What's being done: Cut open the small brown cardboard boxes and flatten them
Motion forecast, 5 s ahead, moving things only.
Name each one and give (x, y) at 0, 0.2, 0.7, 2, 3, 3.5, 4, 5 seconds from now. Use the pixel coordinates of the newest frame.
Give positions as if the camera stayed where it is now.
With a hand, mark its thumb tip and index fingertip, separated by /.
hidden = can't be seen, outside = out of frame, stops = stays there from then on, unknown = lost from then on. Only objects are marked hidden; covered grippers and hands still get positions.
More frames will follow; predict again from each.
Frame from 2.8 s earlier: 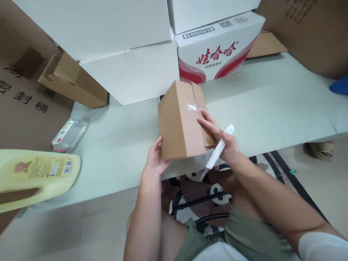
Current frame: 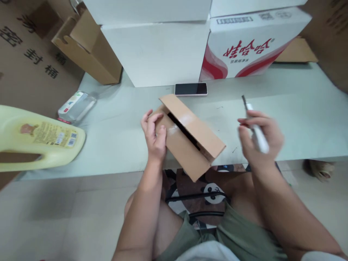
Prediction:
small brown cardboard box: (189, 136) (172, 128) (184, 116) (185, 127) (183, 116) (340, 104) (320, 77) (296, 46)
white utility knife: (256, 128) (230, 124) stops
left hand: (165, 127)/(162, 116) (149, 119)/(144, 112) (158, 122)/(155, 120) (150, 125)/(148, 130) (139, 115)/(149, 116) (148, 116)/(155, 127) (175, 122)/(168, 132) (166, 113)/(166, 125)
right hand: (238, 129)/(242, 124) (217, 132)/(221, 118) (210, 138)/(209, 118) (241, 125)/(233, 124) (228, 129)/(221, 127) (330, 144)/(324, 151) unknown

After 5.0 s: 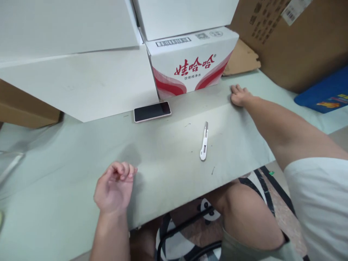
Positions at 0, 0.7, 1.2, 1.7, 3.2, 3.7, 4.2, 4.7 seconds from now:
small brown cardboard box: (24, 107) (24, 107) (24, 107) hidden (165, 167) (166, 162) (166, 161) (172, 154)
white utility knife: (204, 142) (195, 146) (44, 138) hidden (235, 173) (253, 162) (226, 154) (222, 146)
left hand: (113, 168)/(120, 179) (30, 232)/(65, 227) outside outside (122, 191)/(124, 168) (129, 188)/(118, 170) (115, 201)/(121, 180) (162, 198)/(162, 171)

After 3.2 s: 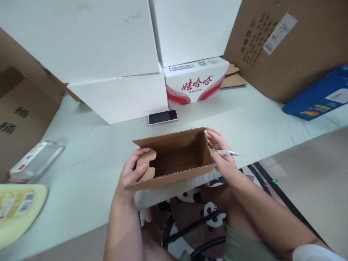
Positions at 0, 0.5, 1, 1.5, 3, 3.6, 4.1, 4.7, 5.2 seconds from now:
small brown cardboard box: (173, 158) (174, 154) (174, 153) (179, 148) (181, 141) (179, 141) stops
white utility knife: (224, 152) (235, 147) (221, 142) (218, 137) (220, 148) (221, 134) (229, 174) (221, 179) (220, 143)
left hand: (146, 163)/(145, 151) (150, 162)/(142, 151) (146, 162)/(146, 156) (173, 171)/(173, 152) (170, 159)/(157, 145) (189, 171)/(188, 155) (192, 170)/(188, 157) (190, 169)/(188, 157) (188, 169)/(185, 158)
right hand: (208, 147)/(202, 135) (216, 141)/(206, 138) (202, 140)/(203, 134) (202, 135)/(200, 133) (204, 149)/(195, 144) (218, 136)/(223, 134) (208, 161)/(204, 155) (198, 162)/(192, 161) (213, 139)/(211, 134)

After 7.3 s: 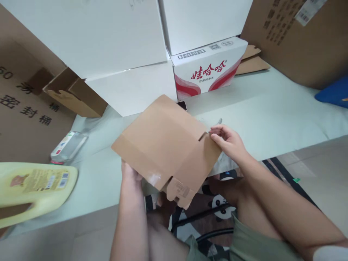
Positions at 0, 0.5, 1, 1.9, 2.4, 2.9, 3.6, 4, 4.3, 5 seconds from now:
small brown cardboard box: (167, 149) (173, 136) (333, 97) (251, 60) stops
small brown cardboard box: (75, 94) (75, 94) (75, 94) (75, 94) (75, 94) (75, 104) (147, 163) (173, 147) (183, 142) (185, 142)
white utility knife: (219, 123) (219, 123) (219, 123) (193, 135) (101, 133) (43, 100) (107, 127) (202, 167) (232, 153) (232, 151)
left hand: (133, 146)/(137, 149) (139, 144)/(139, 141) (148, 141)/(150, 142) (137, 147)/(143, 145) (93, 168)/(99, 165) (85, 169)/(89, 168) (73, 179)/(85, 164) (127, 162)/(142, 143) (147, 150)/(162, 144) (156, 146)/(149, 134)
right hand: (211, 134)/(212, 130) (205, 141)/(206, 144) (330, 125)/(332, 136) (199, 140)/(200, 139) (126, 134)/(128, 134) (56, 110)/(66, 106) unknown

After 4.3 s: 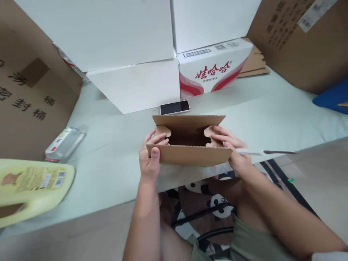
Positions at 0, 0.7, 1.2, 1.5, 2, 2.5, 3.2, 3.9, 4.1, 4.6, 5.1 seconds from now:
small brown cardboard box: (189, 141) (190, 141) (189, 145) (190, 145) (165, 136) (181, 123) (183, 116) (198, 128) (196, 129) (185, 138) (190, 139)
white utility knife: (253, 152) (247, 151) (251, 148) (249, 149) (241, 144) (243, 148) (249, 157) (269, 161) (266, 159) (261, 156) (236, 122)
left hand: (154, 147)/(168, 142) (163, 144)/(155, 131) (163, 145)/(151, 128) (162, 143)/(165, 137) (135, 141)/(135, 137) (172, 143)/(169, 137) (164, 136)/(168, 136) (193, 150)/(184, 140) (187, 148)/(175, 138) (175, 144)/(175, 132) (175, 145)/(176, 133)
right hand: (224, 142)/(212, 137) (220, 143)/(228, 118) (221, 145)/(217, 138) (221, 144)/(216, 144) (216, 143)/(205, 133) (221, 146)/(211, 125) (217, 159)/(207, 135) (235, 154)/(217, 139) (234, 153)/(214, 143) (238, 152)/(218, 154) (229, 136)/(235, 130)

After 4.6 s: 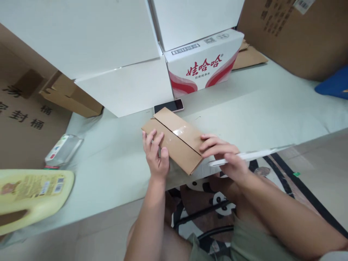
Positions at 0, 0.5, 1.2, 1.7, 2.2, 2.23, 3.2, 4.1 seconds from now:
white utility knife: (245, 157) (227, 120) (227, 145) (207, 157) (212, 158) (210, 157) (204, 155) (211, 158)
left hand: (164, 147)/(164, 134) (164, 147)/(166, 135) (179, 152)/(174, 138) stops
right hand: (225, 152)/(206, 155) (221, 134)/(227, 128) (221, 148)/(224, 140) (205, 158)/(198, 158) (207, 159)/(197, 159) (207, 158)/(196, 159) (201, 155)/(192, 155) (208, 158)/(196, 158)

